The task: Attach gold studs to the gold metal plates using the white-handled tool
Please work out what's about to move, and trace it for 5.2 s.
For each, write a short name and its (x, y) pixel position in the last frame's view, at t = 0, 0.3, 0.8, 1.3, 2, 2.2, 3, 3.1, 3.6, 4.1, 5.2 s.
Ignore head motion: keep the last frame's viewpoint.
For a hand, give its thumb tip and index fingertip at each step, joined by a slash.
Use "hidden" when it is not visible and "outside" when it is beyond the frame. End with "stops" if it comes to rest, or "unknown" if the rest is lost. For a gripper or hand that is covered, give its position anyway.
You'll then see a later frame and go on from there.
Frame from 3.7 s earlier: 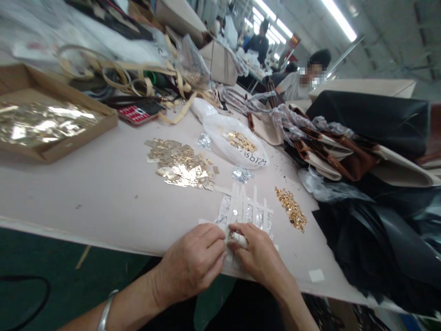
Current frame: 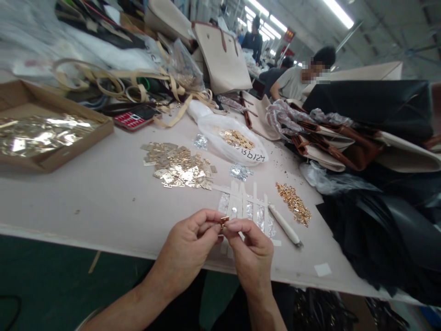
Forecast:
white-handled tool: (285, 225) (285, 225) (285, 225) (285, 225) (285, 225) (285, 225) (285, 225) (280, 216) (283, 226) (261, 233) (263, 234)
gold metal plate: (223, 222) (227, 226) (230, 228) (231, 230) (229, 228) (229, 229) (228, 232) stops
left hand: (224, 225)/(225, 222) (224, 231)/(230, 229) (225, 232)/(231, 231) (225, 232)/(232, 234) (226, 243)/(233, 239) (227, 245)/(233, 239) (225, 247)/(228, 245) (224, 247)/(230, 244) (223, 249)/(234, 241) stops
right hand: (228, 229)/(227, 233) (229, 234)/(230, 232) (234, 232)/(234, 232) (236, 233)/(231, 235) (239, 210)/(231, 206) (240, 214)/(233, 210) (260, 219)/(256, 211) (275, 216)/(274, 207) (302, 221)/(294, 214) (286, 210)/(277, 224) (281, 211)/(270, 226)

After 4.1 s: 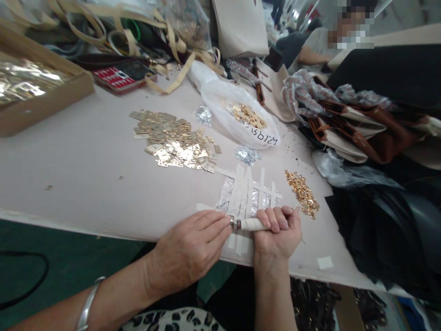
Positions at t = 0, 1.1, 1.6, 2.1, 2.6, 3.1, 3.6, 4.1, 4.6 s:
white-handled tool: (265, 223) (270, 227) (275, 220) (289, 232) (290, 244) (265, 226) (272, 232) (260, 240) (243, 227)
gold metal plate: (231, 223) (228, 223) (228, 223) (230, 226) (234, 229) (232, 228) (229, 229) (225, 231) hidden
left hand: (225, 240)/(234, 230) (224, 243)/(232, 231) (222, 243)/(227, 237) (227, 228)/(239, 227) (238, 258)/(234, 261) (224, 249)/(234, 240) (224, 250)/(233, 239) (218, 251)/(217, 258) (216, 250)/(221, 255)
right hand: (300, 203)/(287, 217) (299, 207)/(284, 223) (299, 201)/(286, 224) (306, 210)/(296, 237) (325, 226)/(311, 243) (297, 206)/(287, 218) (284, 215)/(270, 233) (284, 224)/(272, 251) (234, 236)/(230, 234)

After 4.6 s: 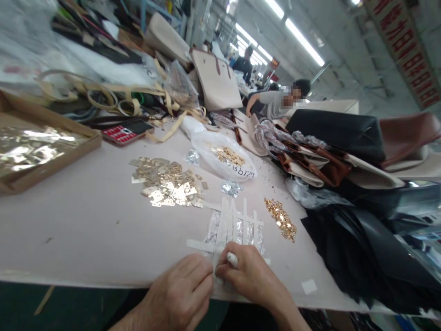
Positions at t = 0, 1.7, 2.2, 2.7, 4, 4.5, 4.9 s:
white-handled tool: (232, 259) (265, 239) stops
gold metal plate: hidden hidden (210, 226) (215, 244) (221, 256) stops
small gold stud: hidden hidden (253, 207) (216, 245) hidden hidden hidden
left hand: (209, 285)/(214, 290) (182, 197)/(184, 189) (217, 221)/(212, 224) (219, 238)/(221, 237) (218, 271)/(228, 261) stops
right hand: (225, 269)/(221, 268) (265, 202)/(262, 201) (255, 207)/(250, 208) (221, 248)/(216, 249) (246, 202)/(241, 197) (240, 197)/(234, 191) (244, 198)/(240, 194)

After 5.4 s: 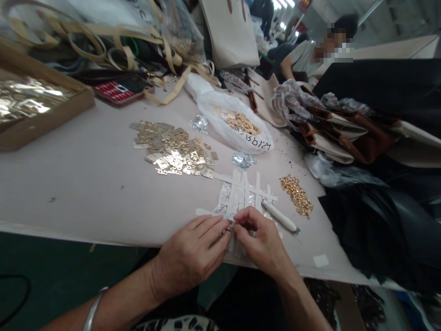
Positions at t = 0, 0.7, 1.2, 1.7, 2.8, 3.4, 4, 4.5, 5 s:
white-handled tool: (280, 216) (280, 216) (280, 216) (279, 214) (261, 228) (265, 232) (248, 221) (276, 234) (286, 248)
left hand: (224, 243)/(231, 234) (226, 245)/(229, 237) (225, 246)/(228, 237) (224, 245)/(232, 236) (223, 251)/(231, 236) (223, 249)/(229, 238) (222, 247)/(225, 242) (220, 236)/(232, 234) (235, 258)/(228, 256)
right hand: (236, 228)/(233, 224) (236, 230)/(226, 226) (235, 229)/(227, 227) (271, 210)/(269, 203) (293, 209)/(284, 222) (295, 216)/(280, 238) (243, 200)/(246, 230) (281, 211)/(279, 235) (308, 231)/(299, 253)

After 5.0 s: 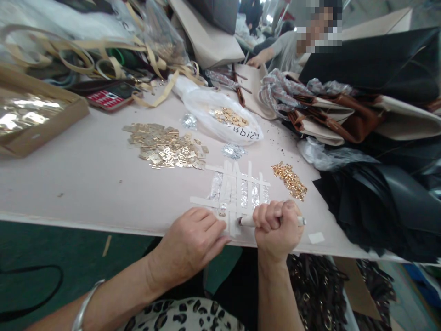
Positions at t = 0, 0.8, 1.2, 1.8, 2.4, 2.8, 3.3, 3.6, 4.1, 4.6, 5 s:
white-handled tool: (271, 221) (252, 207) (248, 201) (236, 203) (262, 198) (265, 201) stops
gold metal plate: hidden hidden hidden hidden hidden hidden hidden hidden (205, 146) (212, 164) (223, 188)
small gold stud: hidden hidden hidden hidden hidden hidden hidden hidden (296, 191) (293, 191) (237, 198)
left hand: (227, 235)/(222, 235) (218, 227)/(226, 218) (218, 226)/(223, 219) (209, 225)/(207, 231) (220, 206)/(224, 201) (226, 175)/(227, 183) (205, 141)/(206, 141) (209, 156)/(208, 148) (211, 147)/(208, 141) unknown
right hand: (287, 201)/(280, 222) (277, 187)/(272, 201) (259, 186)/(252, 204) (238, 183)/(239, 207) (261, 192)/(260, 188) (296, 193)/(292, 192) (298, 192)/(297, 193) (297, 192)/(296, 195) (298, 192)/(297, 192) (294, 192)/(295, 191) (239, 200)/(238, 200)

